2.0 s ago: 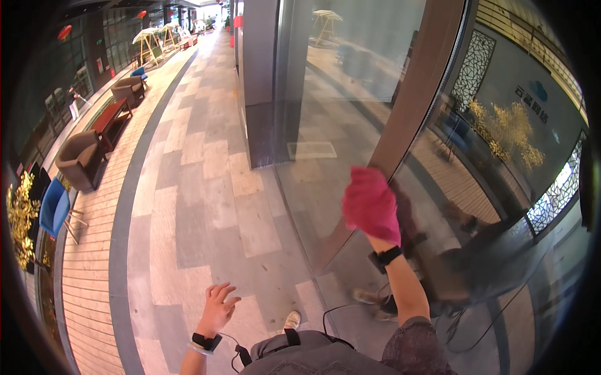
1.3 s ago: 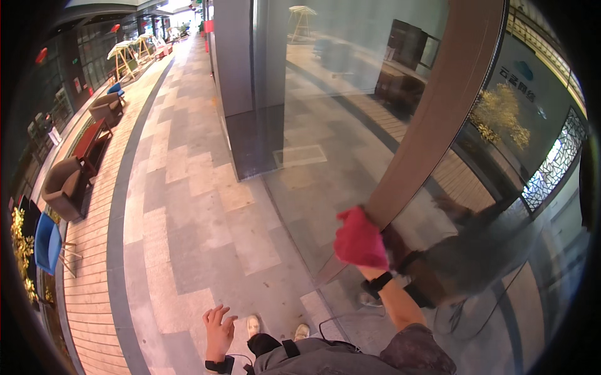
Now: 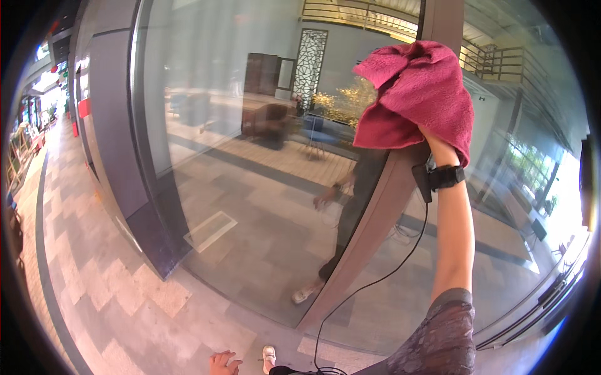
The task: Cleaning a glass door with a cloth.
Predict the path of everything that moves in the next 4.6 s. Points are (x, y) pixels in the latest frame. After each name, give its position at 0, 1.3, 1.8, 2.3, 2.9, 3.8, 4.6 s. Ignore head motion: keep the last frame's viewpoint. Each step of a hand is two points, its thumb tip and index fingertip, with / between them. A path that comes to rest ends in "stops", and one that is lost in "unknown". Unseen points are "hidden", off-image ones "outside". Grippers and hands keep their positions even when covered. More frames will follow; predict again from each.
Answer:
pink cleaning cloth: (416, 96) (340, 203) (388, 62) (313, 87) (240, 154) (201, 101) (209, 78)
left hand: (233, 367)/(240, 361) (259, 283)/(265, 282) (221, 261)/(225, 259) (202, 258)/(206, 258) (198, 254)/(202, 253) (172, 263)/(176, 259) (165, 266)/(168, 262)
right hand: (420, 101)/(435, 86) (357, 192)/(368, 171) (376, 45)/(390, 37) (323, 86)/(337, 84) (243, 156)/(226, 143) (200, 105)/(196, 98) (216, 78)/(218, 68)

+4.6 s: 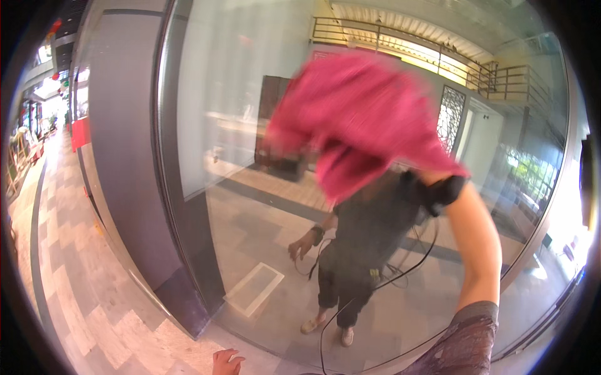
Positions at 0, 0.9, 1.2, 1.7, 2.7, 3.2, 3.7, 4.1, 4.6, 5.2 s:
pink cleaning cloth: (362, 120) (534, 207) (432, 319) (465, 291) (354, 324) (322, 261) (401, 246) (268, 258) (412, 224) (249, 237)
left hand: (240, 363)/(244, 357) (269, 358)/(274, 353) (303, 358)/(310, 355) (337, 366)/(347, 360) (357, 311)/(351, 299) (352, 263)/(347, 251) (404, 249)/(404, 222) (264, 237)/(245, 233) (412, 226)/(425, 207) (265, 229)/(254, 217)
right hand: (386, 126)/(379, 106) (530, 206)/(546, 190) (428, 322)/(428, 314) (421, 296)/(433, 286) (440, 347)/(440, 342) (493, 289)/(510, 274) unknown

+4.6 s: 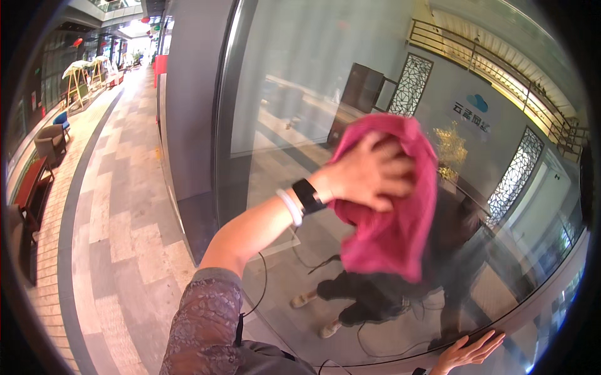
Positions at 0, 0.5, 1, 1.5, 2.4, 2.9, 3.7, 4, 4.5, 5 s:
pink cleaning cloth: (387, 192) (264, 175) (291, 118) (250, 140) (231, 125) (330, 128) (270, 49) (409, 111) (289, 30) (412, 54)
left hand: (387, 195)/(406, 178) (278, 173)/(274, 160) (288, 109)/(289, 87) (259, 149)/(257, 139) (232, 109)/(226, 106) (332, 145)/(355, 130) (277, 45)/(277, 45) (414, 121)/(442, 97) (289, 30)/(276, 18) (428, 83)/(429, 62)

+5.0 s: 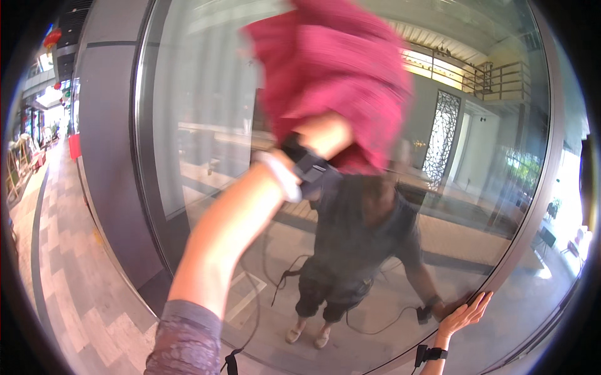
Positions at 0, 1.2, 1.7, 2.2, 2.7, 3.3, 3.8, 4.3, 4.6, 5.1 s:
pink cleaning cloth: (331, 82) (239, 214) (178, 242) (158, 218) (207, 297) (210, 309) (201, 299) (254, 336) (314, 353) (210, 290)
left hand: (354, 109)/(349, 85) (257, 225)/(255, 201) (183, 240)/(177, 237) (167, 230)/(161, 227) (211, 302)/(208, 301) (224, 311)/(220, 311) (211, 302)/(207, 300) (285, 346)/(284, 342) (325, 354)/(323, 347) (223, 289)/(210, 283)

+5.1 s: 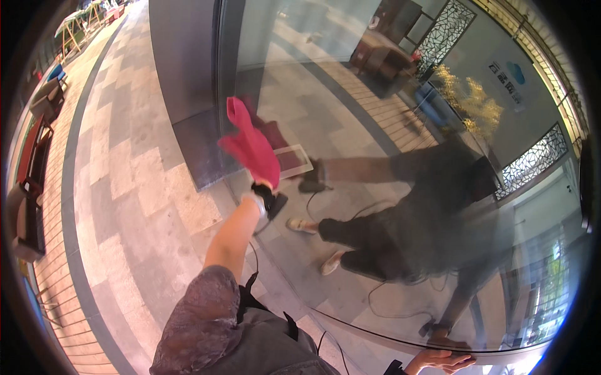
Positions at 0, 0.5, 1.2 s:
pink cleaning cloth: (251, 145) (321, 250) (345, 280)
left hand: (265, 151)/(255, 138) (331, 265)/(333, 252) (354, 294)/(367, 284)

